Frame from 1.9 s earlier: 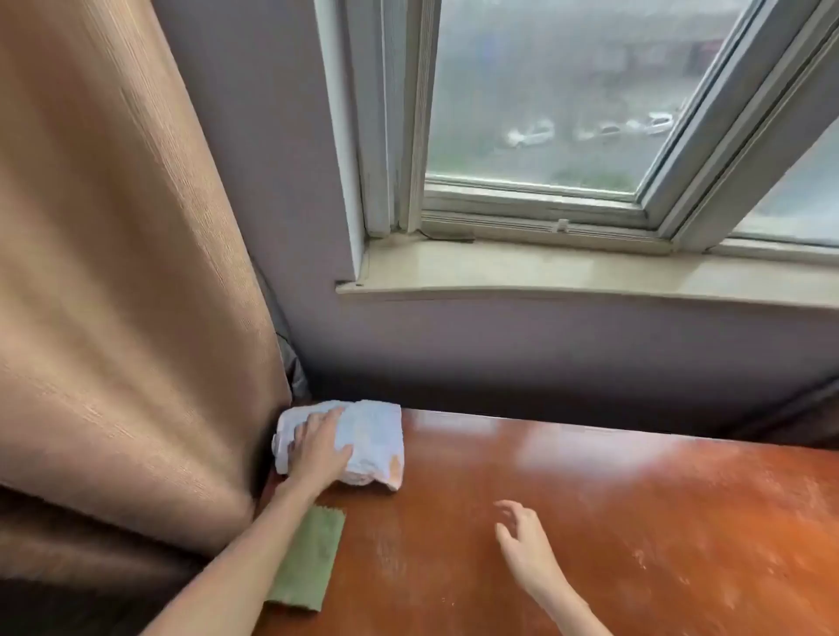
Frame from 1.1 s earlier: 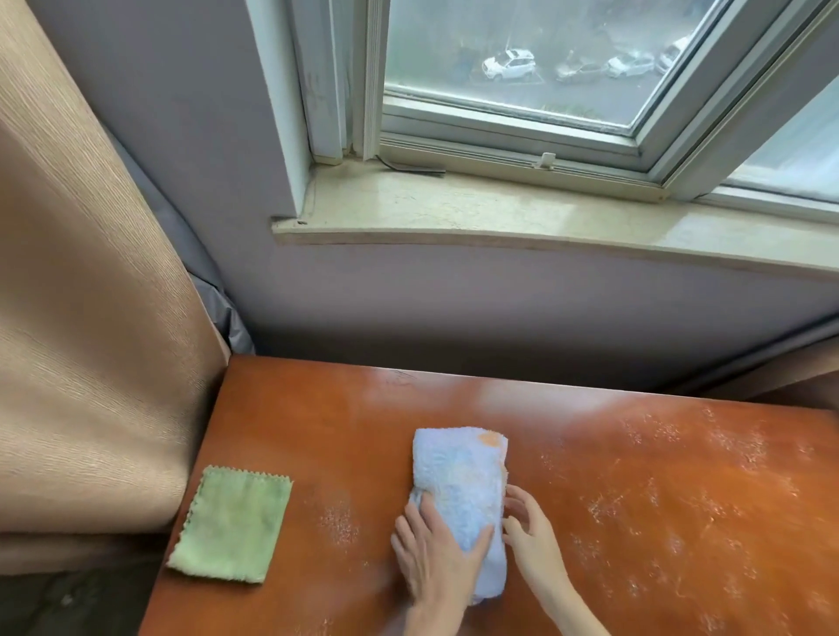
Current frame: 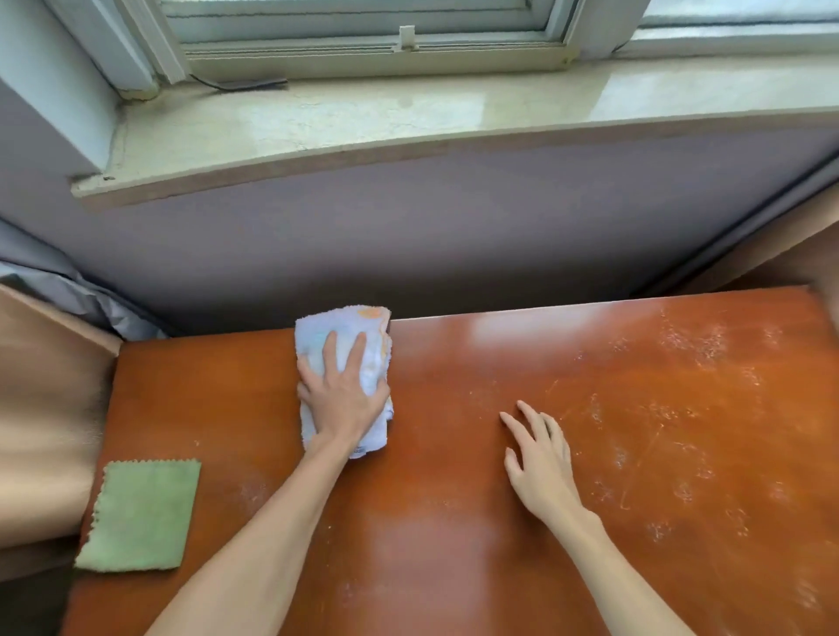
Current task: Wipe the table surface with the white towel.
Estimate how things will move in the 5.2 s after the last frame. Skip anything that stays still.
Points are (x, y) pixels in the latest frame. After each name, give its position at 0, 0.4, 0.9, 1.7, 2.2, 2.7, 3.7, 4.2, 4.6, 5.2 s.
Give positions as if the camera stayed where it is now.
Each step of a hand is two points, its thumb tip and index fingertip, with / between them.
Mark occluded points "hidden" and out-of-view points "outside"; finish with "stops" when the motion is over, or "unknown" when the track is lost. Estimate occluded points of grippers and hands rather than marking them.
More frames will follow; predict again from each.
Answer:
white towel with orange patch: (343, 380) (498, 422) (266, 402) (528, 409) (550, 402) (359, 387) (692, 388) (513, 377) (536, 363) (815, 371)
left hand: (385, 382)/(364, 342) (529, 463)/(529, 403) (297, 402)/(267, 361) (564, 420)/(542, 375) (581, 424)/(564, 373) (384, 378)/(349, 350) (723, 423)/(718, 366) (535, 378)/(508, 339) (559, 353)/(527, 329) outside
right hand: (511, 446)/(505, 411) (551, 470)/(544, 430) (539, 469)/(537, 428) (582, 470)/(569, 435) (652, 452)/(635, 422) (651, 451)/(636, 418) (809, 433)/(804, 404) (821, 428)/(811, 397) (818, 427)/(810, 396) (830, 426)/outside

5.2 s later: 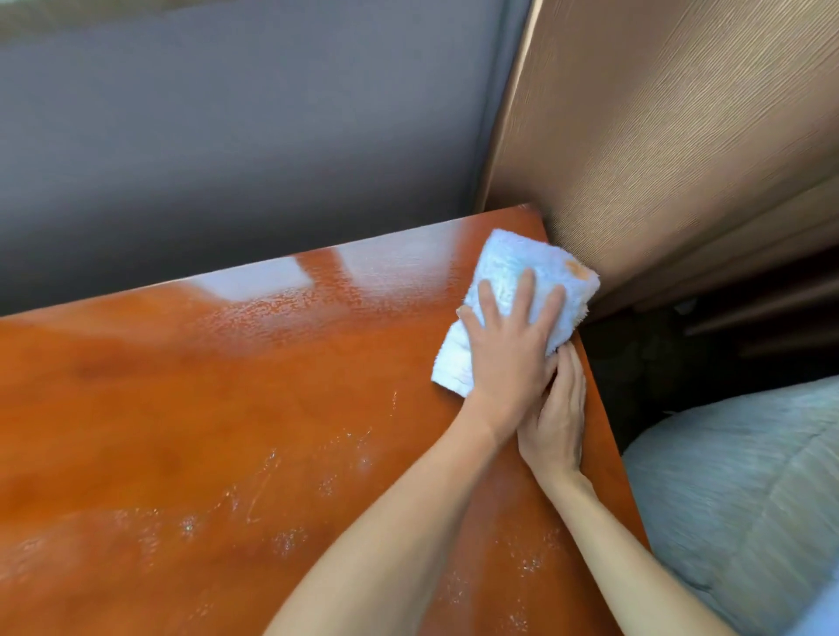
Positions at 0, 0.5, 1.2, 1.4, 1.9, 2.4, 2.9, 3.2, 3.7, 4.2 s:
white towel with orange patch: (514, 315) (367, 272) (529, 373) (504, 418) (479, 274) (495, 379) (534, 468) (301, 495) (315, 500) (490, 421)
left hand: (546, 347)/(548, 293) (406, 284)/(366, 227) (530, 440)/(555, 369) (498, 458)/(539, 412) (516, 286)/(504, 221) (550, 403)/(509, 329) (574, 504)/(549, 435) (343, 483)/(284, 447) (362, 481)/(304, 450) (529, 452)/(500, 391)
right hand: (534, 379)/(558, 344) (538, 385)/(541, 342) (648, 433)/(662, 402) (614, 420)/(610, 390) (610, 407)/(588, 403) (617, 409)/(588, 413) (617, 405)/(598, 401) (574, 421)/(594, 382) (577, 418)/(585, 378) (580, 429)/(585, 386)

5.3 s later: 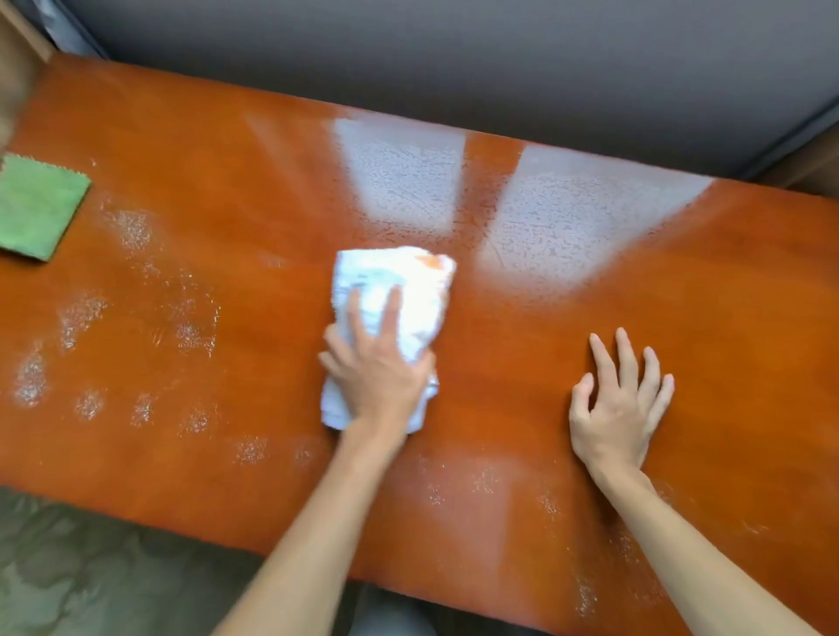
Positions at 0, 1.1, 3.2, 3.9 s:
white towel with orange patch: (385, 338) (214, 335) (215, 322) (209, 313)
green cloth with zigzag edges: (37, 206) (37, 206) hidden (64, 90)
left hand: (426, 355)/(400, 296) (218, 322)/(168, 281) unknown

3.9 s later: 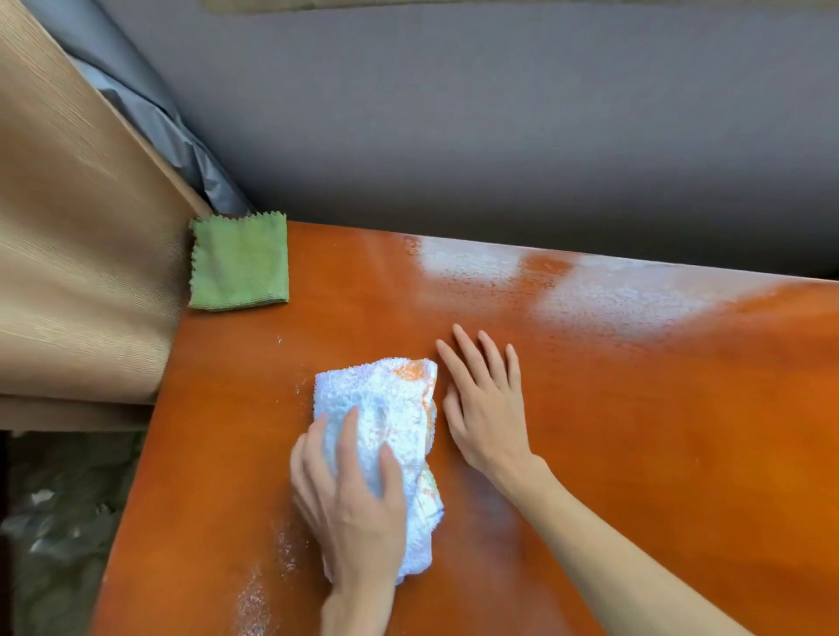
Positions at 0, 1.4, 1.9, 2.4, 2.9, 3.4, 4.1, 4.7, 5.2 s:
white towel with orange patch: (378, 466) (331, 419) (328, 401) (290, 416) (467, 522) (187, 551) (460, 531) (148, 581) (454, 462)
left hand: (385, 446)/(359, 414) (348, 421)/(328, 374) (322, 431)/(307, 377) (306, 448)/(290, 399) (504, 621)/(488, 549) (198, 570)/(157, 541) outside/(486, 568) (154, 602)/(97, 579) (488, 542)/(477, 475)
right hand: (456, 383)/(446, 342) (492, 372)/(491, 326) (489, 374)/(494, 323) (487, 367)/(490, 325) (552, 534)/(550, 477) (525, 538)/(524, 483) (528, 542)/(529, 484) (525, 546)/(525, 483) (532, 539)/(535, 483)

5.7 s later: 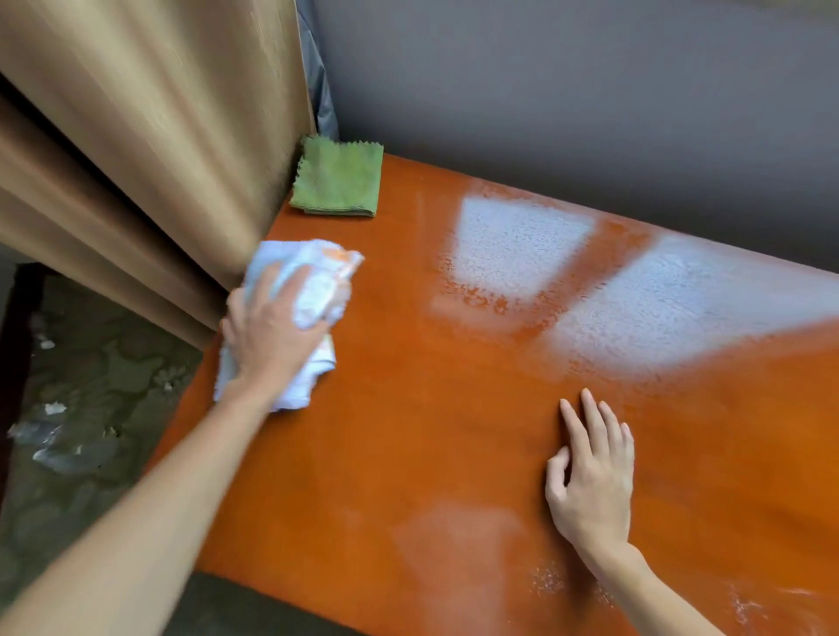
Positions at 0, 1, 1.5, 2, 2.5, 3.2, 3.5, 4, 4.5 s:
white towel with orange patch: (286, 324) (675, 561) (524, 442) (409, 514) (720, 598) (689, 502) (528, 538) outside outside
left hand: (330, 320)/(308, 276) (725, 586)/(705, 507) (570, 448)/(553, 390) (441, 497)/(410, 456) (771, 623)/(737, 539) (731, 532)/(716, 456) (556, 545)/(549, 484) outside/(765, 582) outside
right hand: (564, 447)/(569, 403) (794, 514)/(784, 467) (790, 509)/(788, 466) (788, 509)/(793, 466) (819, 525)/(799, 474) outside outside outside outside

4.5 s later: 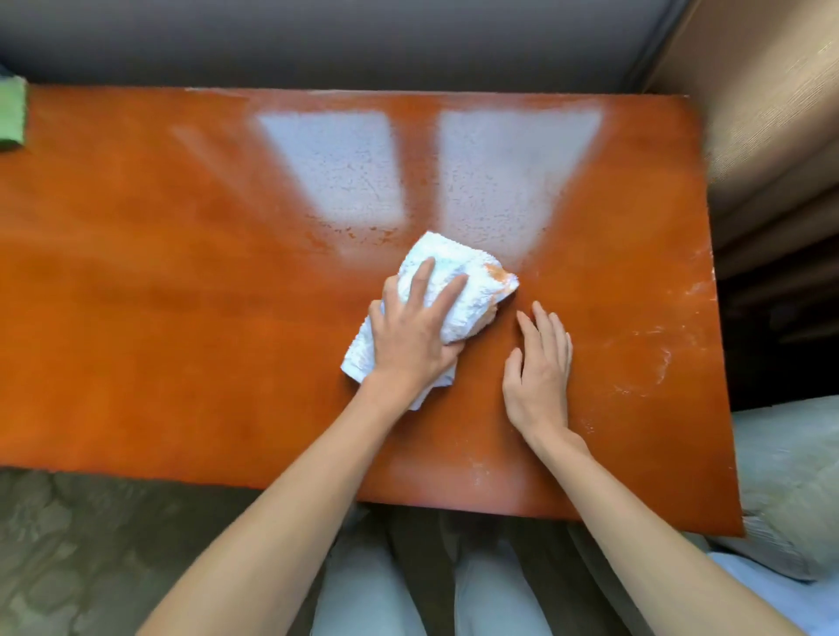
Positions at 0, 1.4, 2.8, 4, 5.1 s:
white towel with orange patch: (426, 319) (599, 402) (670, 469) (673, 402) (510, 465)
left hand: (455, 344)/(458, 285) (650, 435)/(626, 358) (709, 521)/(710, 452) (717, 433)/(702, 373) (551, 523)/(538, 436)
right hand: (520, 350)/(520, 315) (689, 388)/(690, 360) (732, 401)/(694, 387) (709, 415)/(689, 399) (686, 407)/(693, 376)

